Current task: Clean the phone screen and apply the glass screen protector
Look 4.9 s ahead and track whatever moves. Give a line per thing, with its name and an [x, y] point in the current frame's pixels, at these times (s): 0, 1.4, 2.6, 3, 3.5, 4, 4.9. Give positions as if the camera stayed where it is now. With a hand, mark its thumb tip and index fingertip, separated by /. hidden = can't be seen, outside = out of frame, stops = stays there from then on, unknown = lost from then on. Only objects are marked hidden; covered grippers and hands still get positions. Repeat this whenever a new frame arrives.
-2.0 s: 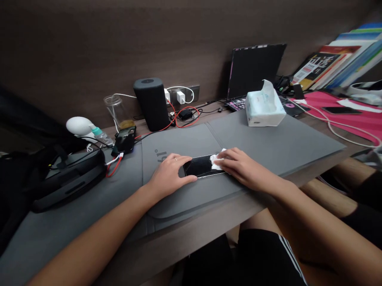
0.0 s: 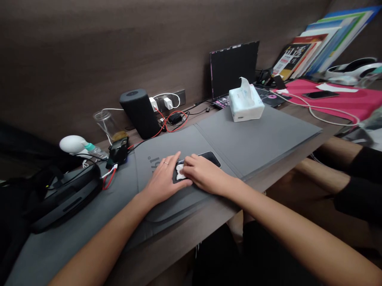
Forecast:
crumpled white tissue: [180, 171] [201, 166] [211, 160] [212, 161] [191, 160] [205, 159] [207, 158]
left hand: [190, 179]/[181, 153] [189, 181]/[186, 162] [187, 175]/[186, 163] [187, 176]/[187, 164] [186, 176]/[184, 160] stops
right hand: [183, 174]/[182, 176] [206, 168]/[203, 171] [214, 162]/[212, 165] [214, 162]/[212, 165] [194, 161]/[194, 165] [207, 161]/[205, 164] [209, 159]/[208, 162]

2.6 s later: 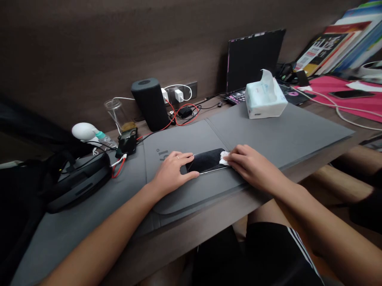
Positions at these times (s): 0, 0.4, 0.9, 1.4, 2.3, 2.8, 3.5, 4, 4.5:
crumpled white tissue: [224, 158] [225, 159] [203, 156] [218, 157] [220, 156] [196, 162] [193, 164] [216, 156] [211, 158]
left hand: [197, 172]/[197, 158] [197, 172]/[197, 160] [196, 172]/[195, 155] [196, 172]/[194, 150] [196, 172]/[194, 152] stops
right hand: [228, 160]/[225, 163] [228, 160]/[225, 163] [206, 158]/[205, 161] [220, 159]/[217, 162] [222, 157]/[220, 160] [199, 164]/[199, 167] [196, 165]/[192, 168] [219, 157]/[216, 161] [215, 160]/[211, 163]

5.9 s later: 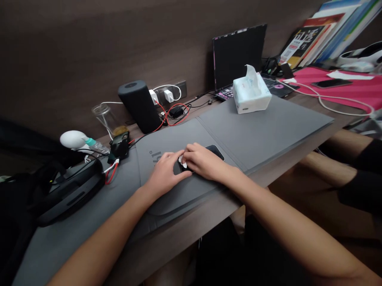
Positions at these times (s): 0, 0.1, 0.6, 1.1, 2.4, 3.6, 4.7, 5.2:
crumpled white tissue: [183, 160] [189, 158] [188, 157] [206, 155] [186, 161] [184, 160] [183, 166] [194, 151]
right hand: [184, 161]/[184, 166] [192, 159]/[190, 163] [192, 158]/[188, 161] [209, 156]/[205, 159] [192, 162]/[188, 164] [192, 160]/[189, 163] [185, 168]/[184, 172] [197, 151]/[195, 155]

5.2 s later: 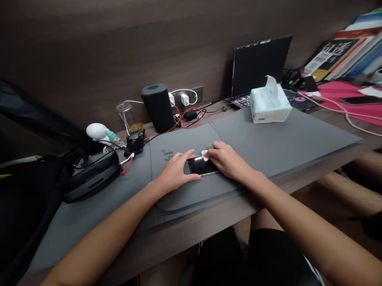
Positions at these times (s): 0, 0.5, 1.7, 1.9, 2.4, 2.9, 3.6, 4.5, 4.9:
crumpled white tissue: [205, 155] [228, 164] [228, 135] stops
clear glass screen protector: [206, 164] [206, 164] hidden hidden hidden hidden hidden [208, 157] [208, 157]
left hand: [199, 176]/[197, 150] [199, 176]/[198, 151] [200, 177]/[195, 148] [199, 176]/[195, 148] [200, 176]/[195, 148] [200, 176]/[193, 147] [199, 176]/[194, 147] [185, 159]/[193, 153] [187, 160]/[193, 151]
right hand: [208, 155]/[206, 159] [232, 164]/[227, 167] [188, 172]/[190, 159] [184, 173]/[189, 159] [183, 172]/[190, 161] [182, 173]/[189, 161] [181, 174]/[188, 159] [222, 163]/[215, 151] [221, 162]/[215, 148]

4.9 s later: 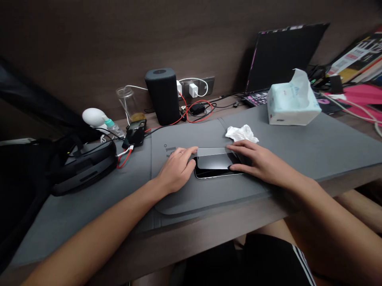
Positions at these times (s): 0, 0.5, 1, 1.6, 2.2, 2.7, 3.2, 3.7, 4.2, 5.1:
crumpled white tissue: [242, 134] [242, 134] [230, 134] [231, 159] [219, 171] [216, 161] [231, 167] [200, 167] [236, 174] [220, 159]
clear glass screen protector: [216, 158] [212, 149] [212, 139] stops
left hand: [192, 160]/[199, 150] [196, 161]/[196, 140] [203, 168]/[200, 153] [207, 178]/[203, 153] [200, 163]/[201, 147] [200, 165]/[201, 148] [200, 165]/[198, 144] [200, 166]/[198, 144] [200, 167]/[200, 146] [201, 167]/[201, 146]
right hand: [231, 165]/[224, 148] [228, 158]/[219, 150] [234, 140]/[228, 134] [244, 166]/[232, 159] [228, 180]/[213, 173] [224, 170]/[212, 161] [243, 174]/[227, 167] [205, 177]/[192, 173] [249, 183]/[231, 175] [229, 166]/[221, 167]

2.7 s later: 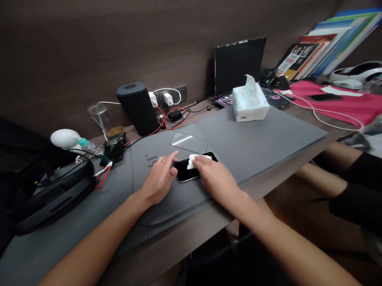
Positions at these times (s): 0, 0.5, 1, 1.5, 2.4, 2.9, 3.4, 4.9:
crumpled white tissue: [193, 161] [207, 165] [179, 170] [212, 171] [197, 159] [204, 160] [185, 179] [213, 162]
left hand: [175, 168]/[179, 152] [175, 168]/[175, 149] [175, 170]/[175, 148] [175, 170]/[177, 150] [176, 170]/[178, 150] [176, 170]/[178, 150] [173, 170]/[179, 150] [167, 171]/[173, 146]
right hand: [201, 169]/[191, 162] [217, 169]/[204, 166] [185, 179]/[173, 177] [223, 176]/[208, 172] [206, 164]/[199, 166] [212, 163]/[203, 165] [195, 185]/[184, 183] [223, 164]/[211, 162]

